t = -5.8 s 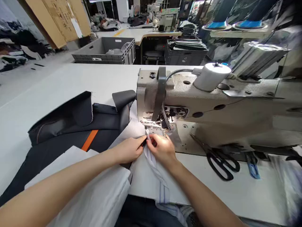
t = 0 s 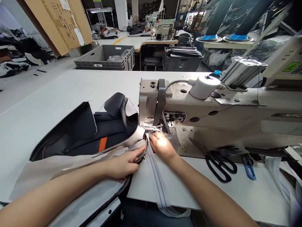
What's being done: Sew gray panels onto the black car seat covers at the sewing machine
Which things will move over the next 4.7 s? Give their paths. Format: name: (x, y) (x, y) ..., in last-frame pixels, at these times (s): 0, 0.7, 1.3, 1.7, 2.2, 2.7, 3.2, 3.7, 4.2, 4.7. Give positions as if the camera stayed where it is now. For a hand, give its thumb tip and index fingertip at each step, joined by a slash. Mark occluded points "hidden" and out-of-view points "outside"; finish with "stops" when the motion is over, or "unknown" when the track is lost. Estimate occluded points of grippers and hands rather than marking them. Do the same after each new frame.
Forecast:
black car seat cover with orange stripe and gray panels: (87, 154) (88, 151) (88, 150) (90, 149) (90, 148) (92, 146) (92, 148) (96, 153) (97, 149) (97, 149)
left hand: (135, 166)/(145, 144) (139, 155)/(148, 137) (135, 158)/(144, 141) (138, 152)/(146, 136) (138, 160)/(143, 141) (141, 148)/(151, 139) (138, 155)/(144, 144) (144, 152)/(149, 154) (144, 143)/(148, 146) (144, 149)/(150, 146)

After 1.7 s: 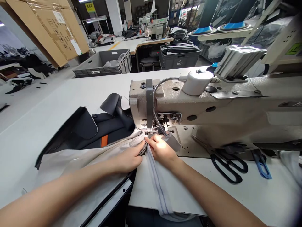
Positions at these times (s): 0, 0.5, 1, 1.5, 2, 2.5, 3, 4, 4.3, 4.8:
black car seat cover with orange stripe and gray panels: (87, 158) (88, 156) (89, 154) (90, 157) (92, 161) (95, 157) (95, 157) (94, 150) (96, 149) (105, 159)
long gray fabric strip with blue lines: (159, 183) (159, 183) (158, 183) (157, 184) (157, 185) (155, 182) (154, 183) (157, 197) (154, 184) (155, 185)
left hand: (138, 157)/(145, 139) (138, 166)/(143, 145) (140, 152)/(151, 142) (137, 160)/(144, 147) (143, 157)/(149, 158) (143, 147)/(148, 150) (143, 153)/(150, 150) (138, 166)/(139, 160) (136, 161)/(142, 153) (146, 163)/(143, 141)

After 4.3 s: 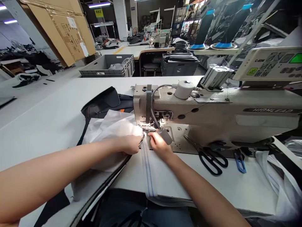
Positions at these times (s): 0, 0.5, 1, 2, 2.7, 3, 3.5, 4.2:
black car seat cover with orange stripe and gray panels: (101, 139) (107, 149) (109, 148) (111, 145) (112, 141) (110, 144) (110, 145) (81, 161)
long gray fabric strip with blue lines: (149, 173) (149, 174) (151, 175) (150, 172) (151, 171) (150, 175) (154, 179) (135, 185)
left hand: (135, 151)/(140, 146) (143, 154)/(141, 137) unknown
right hand: (152, 138)/(147, 136) (148, 139)/(143, 137) (147, 139)/(146, 136) (146, 138)/(143, 138) (147, 139)/(142, 136) (147, 140)/(142, 136) (147, 141)/(147, 138) (157, 149)/(153, 147)

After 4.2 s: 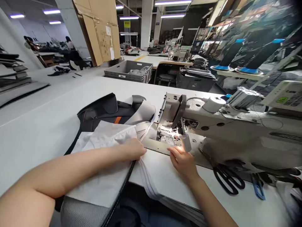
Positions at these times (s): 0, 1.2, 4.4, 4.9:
black car seat cover with orange stripe and gray panels: (104, 148) (93, 148) (60, 166) (66, 188)
long gray fabric strip with blue lines: (149, 183) (134, 179) hidden hidden
large black-handled scissors: (225, 175) (154, 162) hidden hidden
left hand: (137, 156)/(138, 154) (137, 139)/(137, 141) (103, 163)/(104, 146) (102, 132)/(100, 123)
right hand: (173, 153)/(169, 151) (157, 162)/(150, 152) unknown

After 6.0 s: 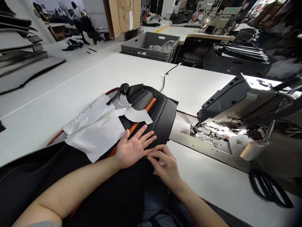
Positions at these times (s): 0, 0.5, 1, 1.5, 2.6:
left hand: (129, 127)/(147, 124) (158, 156)/(159, 159) (157, 151)/(156, 156) (155, 149)/(154, 154) (154, 147)/(160, 153)
right hand: (151, 156)/(148, 157) (162, 156)/(161, 157) (160, 154)/(155, 150) (157, 154)/(153, 147) (157, 152)/(154, 148)

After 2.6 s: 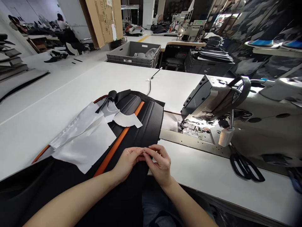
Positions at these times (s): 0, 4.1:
black car seat cover with orange stripe and gray panels: (97, 161) (122, 131)
right hand: (148, 152)/(145, 149) (144, 113)/(151, 105)

